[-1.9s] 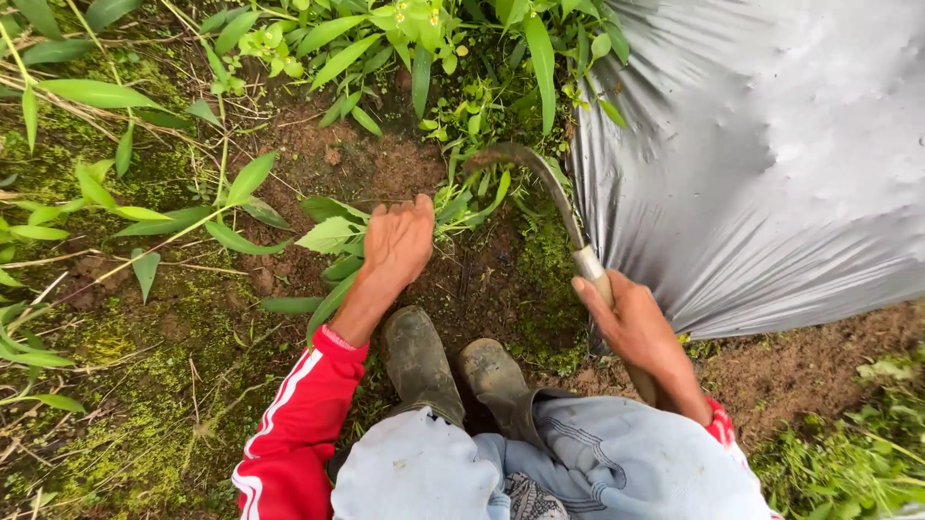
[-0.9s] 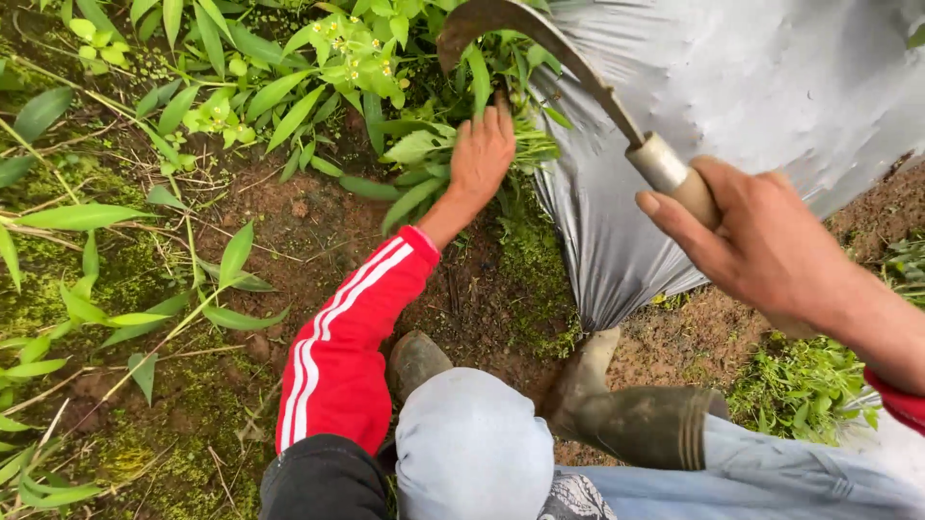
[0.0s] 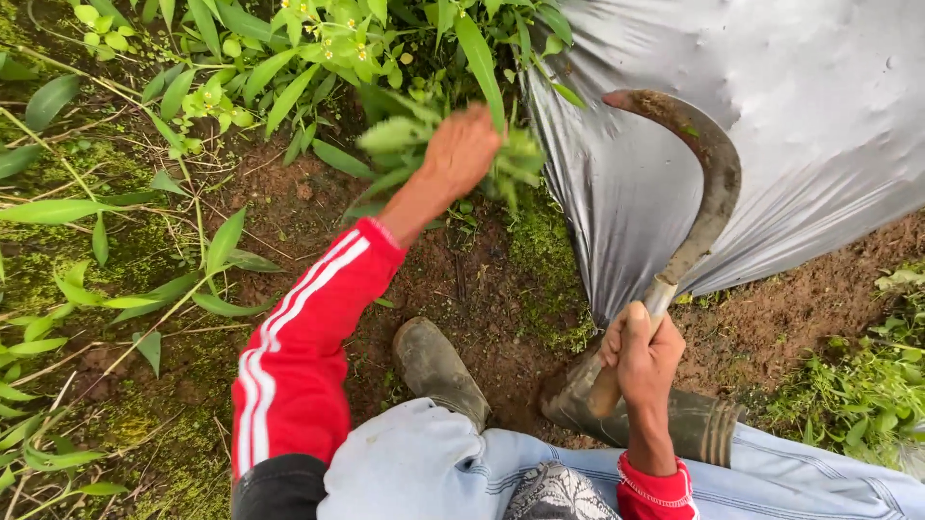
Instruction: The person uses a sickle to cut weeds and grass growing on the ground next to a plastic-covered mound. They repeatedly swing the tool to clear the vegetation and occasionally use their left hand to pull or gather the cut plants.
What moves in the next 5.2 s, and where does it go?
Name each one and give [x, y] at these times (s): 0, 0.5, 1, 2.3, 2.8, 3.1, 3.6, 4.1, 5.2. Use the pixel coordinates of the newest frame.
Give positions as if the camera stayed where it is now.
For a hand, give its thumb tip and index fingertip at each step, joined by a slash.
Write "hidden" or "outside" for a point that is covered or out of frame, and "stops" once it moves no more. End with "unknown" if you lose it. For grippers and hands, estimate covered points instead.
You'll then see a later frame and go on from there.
sickle with wooden handle: [685, 256] [628, 252] [545, 220] [528, 242] [532, 223] [535, 242] [543, 245] [510, 257] [613, 229]
bunch of leafy green weeds: [434, 149] [446, 206] [394, 184] [381, 203] [384, 203] [386, 208] [362, 240] [364, 246] [450, 232]
left hand: [478, 137]/[478, 145] [502, 192]/[513, 179] [449, 162]/[457, 143] [436, 177]/[438, 168] [438, 184]/[444, 178] [440, 192]/[444, 186] [407, 224]/[415, 216] [413, 254]/[414, 205] [519, 236]/[528, 231]
right hand: [635, 308]/[619, 335] [593, 303]/[580, 328] [527, 264]/[528, 280] [504, 286]/[503, 292] [509, 277]/[506, 282] [511, 290]/[508, 295] [506, 297]/[503, 299] [492, 299]/[489, 304] [560, 276]/[561, 286]

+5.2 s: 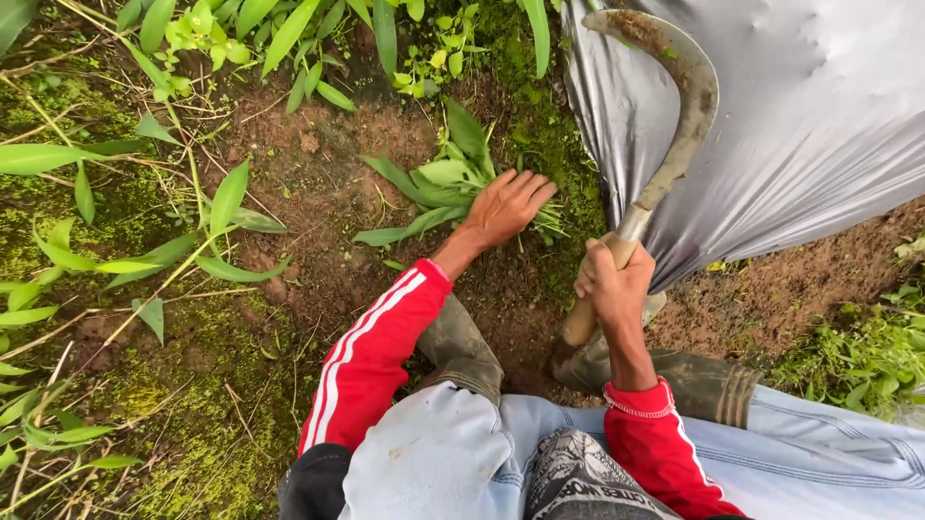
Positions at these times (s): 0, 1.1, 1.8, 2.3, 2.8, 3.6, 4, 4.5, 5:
sickle with wooden handle: [655, 191] [605, 178] [544, 124] [554, 135] [526, 175] [522, 156] [507, 128] [474, 202] [547, 190]
bunch of leafy green weeds: [465, 191] [407, 117] [389, 120] [376, 96] [372, 124] [355, 140] [355, 139] [352, 137] [377, 172]
left hand: [541, 196]/[551, 190] [462, 86]/[472, 71] [457, 109]/[470, 88] [438, 65]/[443, 37] [430, 90]/[433, 85] [414, 125]/[416, 115] [415, 127]/[416, 119] [409, 137]/[426, 90] [425, 165]/[433, 131]
right hand: [591, 241]/[592, 252] [553, 235]/[559, 244] [518, 174]/[525, 183] [526, 187]/[530, 195] [508, 214]/[509, 224] [491, 209]/[491, 218] [479, 192]/[480, 201] [462, 242]/[467, 251] [519, 233]/[518, 237]

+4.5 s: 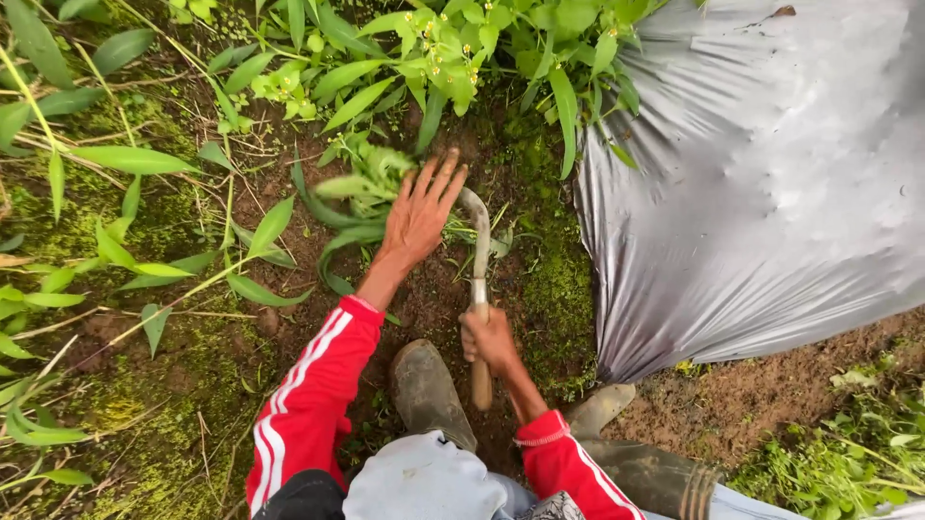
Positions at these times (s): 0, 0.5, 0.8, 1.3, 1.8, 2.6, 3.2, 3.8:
sickle with wooden handle: [480, 274] [546, 275] [544, 272] [532, 261] [518, 291] [568, 284] [558, 298] [552, 318]
bunch of leafy green weeds: [383, 199] [395, 233] [410, 242] [407, 240] [405, 222] [423, 247] [418, 254] [416, 252]
left hand: [432, 208]/[458, 174] [439, 235]/[453, 207] [489, 288]/[482, 217] [462, 249]/[487, 234] [446, 248]/[476, 188] [489, 270]/[505, 235] [490, 276]/[497, 225] [482, 257]/[496, 235]
right hand: [463, 309]/[467, 318] [516, 309]/[514, 313] [516, 306]/[514, 308] [506, 300]/[505, 307] [495, 332]/[498, 340] [535, 322]/[534, 332] [537, 337]/[538, 344] [522, 358]/[523, 370]

